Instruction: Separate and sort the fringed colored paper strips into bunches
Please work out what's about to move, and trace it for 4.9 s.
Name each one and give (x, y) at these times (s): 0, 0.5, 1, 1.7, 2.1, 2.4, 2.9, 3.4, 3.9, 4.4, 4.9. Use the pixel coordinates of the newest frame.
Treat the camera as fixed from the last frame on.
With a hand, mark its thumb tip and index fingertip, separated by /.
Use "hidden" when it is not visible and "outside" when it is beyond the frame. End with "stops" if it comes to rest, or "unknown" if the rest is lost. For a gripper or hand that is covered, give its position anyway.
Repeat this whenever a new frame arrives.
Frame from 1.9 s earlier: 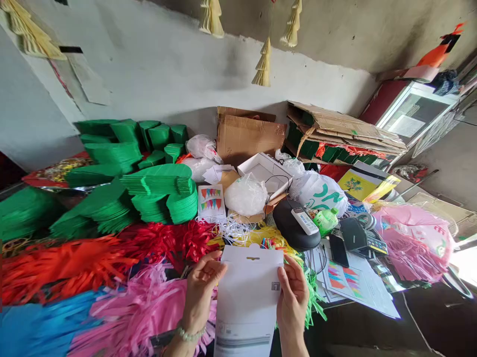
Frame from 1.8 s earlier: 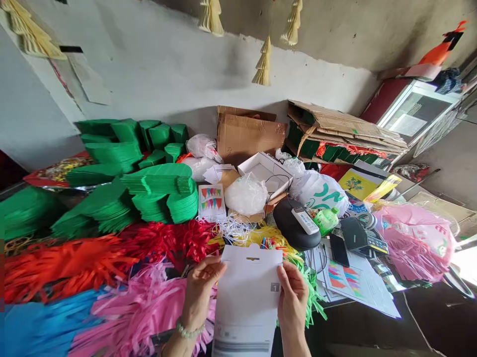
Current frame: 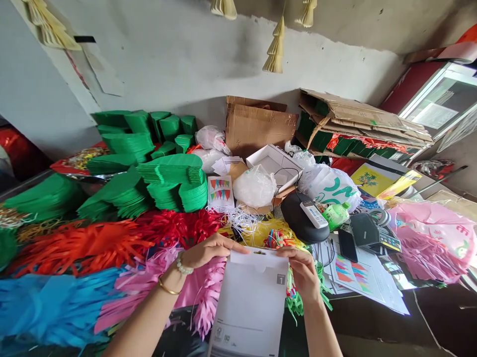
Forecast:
white tassel garland package: (250, 302) (246, 307) (260, 301) (277, 224) (271, 210) (276, 211) stops
tan sticker backing sheet: (257, 209) (257, 209) (257, 209) (257, 209) (266, 206) (283, 200) (278, 207) stops
right hand: (290, 259)/(280, 259) (264, 268)/(265, 250) (270, 254)/(268, 256) (285, 211)/(280, 216) (282, 191)/(279, 193) (289, 204)/(284, 202) (281, 203)/(279, 206) (280, 206)/(274, 205) (279, 202)/(275, 203) (279, 206)/(274, 208) (279, 206)/(274, 208)

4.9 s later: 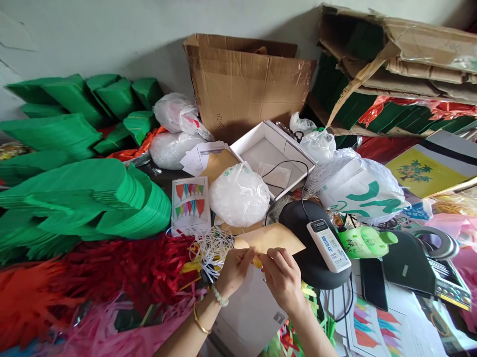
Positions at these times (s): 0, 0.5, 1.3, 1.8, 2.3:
white tassel garland package: (250, 312) (250, 312) outside outside outside
tan sticker backing sheet: (270, 240) (266, 239) (250, 256) stops
left hand: (256, 247)/(246, 269) (250, 241)/(245, 264) outside/(243, 337) outside unknown
right hand: (268, 259)/(258, 261) (282, 266)/(285, 249) outside outside unknown

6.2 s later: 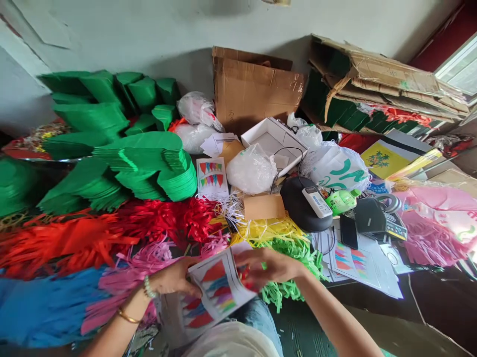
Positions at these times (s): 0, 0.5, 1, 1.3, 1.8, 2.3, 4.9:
white tassel garland package: (210, 296) (238, 264) (237, 239) (232, 237) (234, 240) (233, 240) (232, 247)
left hand: (203, 296)/(213, 275) (235, 257)/(232, 235) (221, 224)/(221, 208) (217, 204)/(223, 203) (223, 204)/(234, 199) (239, 207)/(241, 216) (243, 200)/(250, 209)
right hand: (243, 263)/(238, 254) (245, 259)/(257, 232) unknown

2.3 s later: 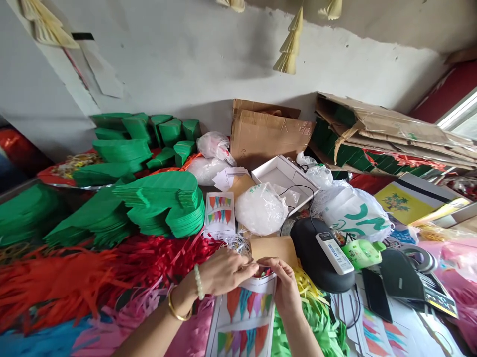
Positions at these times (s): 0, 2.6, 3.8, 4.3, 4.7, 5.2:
white tassel garland package: (243, 315) (243, 328) (248, 323) (250, 322) (252, 326) (255, 326)
left hand: (252, 269)/(253, 277) (258, 261)/(263, 268) (264, 264)/(266, 267) (264, 266)/(267, 266) (269, 267)/(266, 270) (281, 271)/(284, 271)
right hand: (272, 262)/(267, 267) (249, 293)/(251, 282) unknown

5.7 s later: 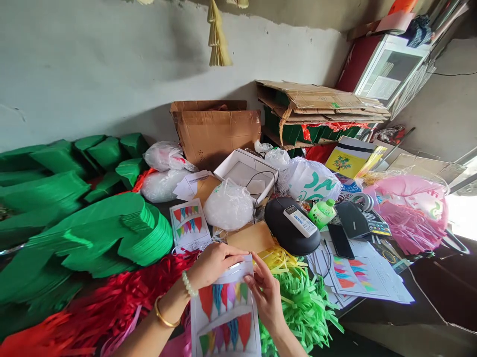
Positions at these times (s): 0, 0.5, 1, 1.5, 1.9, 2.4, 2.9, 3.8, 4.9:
white tassel garland package: (225, 312) (226, 318) (227, 317) (226, 317) (229, 311) (231, 306) (231, 311) (236, 316) (236, 316)
tan sticker backing sheet: (251, 238) (251, 238) (251, 238) (251, 238) (251, 238) (247, 243) (250, 246) (238, 239) (239, 239)
left hand: (245, 259)/(251, 253) (243, 259)/(251, 256) (227, 267)/(236, 258) (216, 266)/(221, 262) (215, 258)/(217, 256) (216, 251)/(218, 250) (219, 250)/(221, 248) (220, 239)/(216, 229) (219, 242)/(223, 244)
right hand: (248, 277)/(251, 254) (248, 278)/(249, 258) (246, 273)/(246, 258) (237, 261)/(237, 259) (236, 255)/(235, 253) (246, 231)/(240, 232) (246, 232)/(243, 236) (230, 233)/(231, 237) (231, 235)/(227, 239)

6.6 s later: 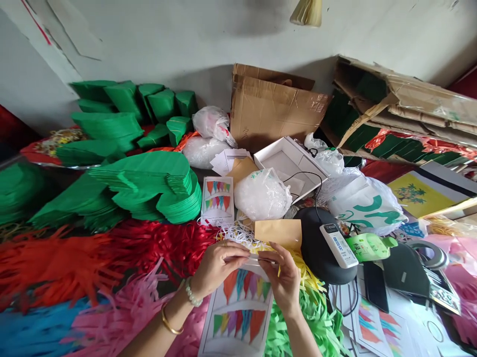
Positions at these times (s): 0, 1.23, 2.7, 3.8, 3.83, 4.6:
white tassel garland package: (238, 305) (236, 312) hidden (196, 182) (196, 182) hidden
left hand: (248, 257)/(252, 257) (241, 260)/(245, 262) (188, 239)/(189, 230) outside outside outside
right hand: (264, 262)/(271, 245) (255, 262)/(257, 258) unknown

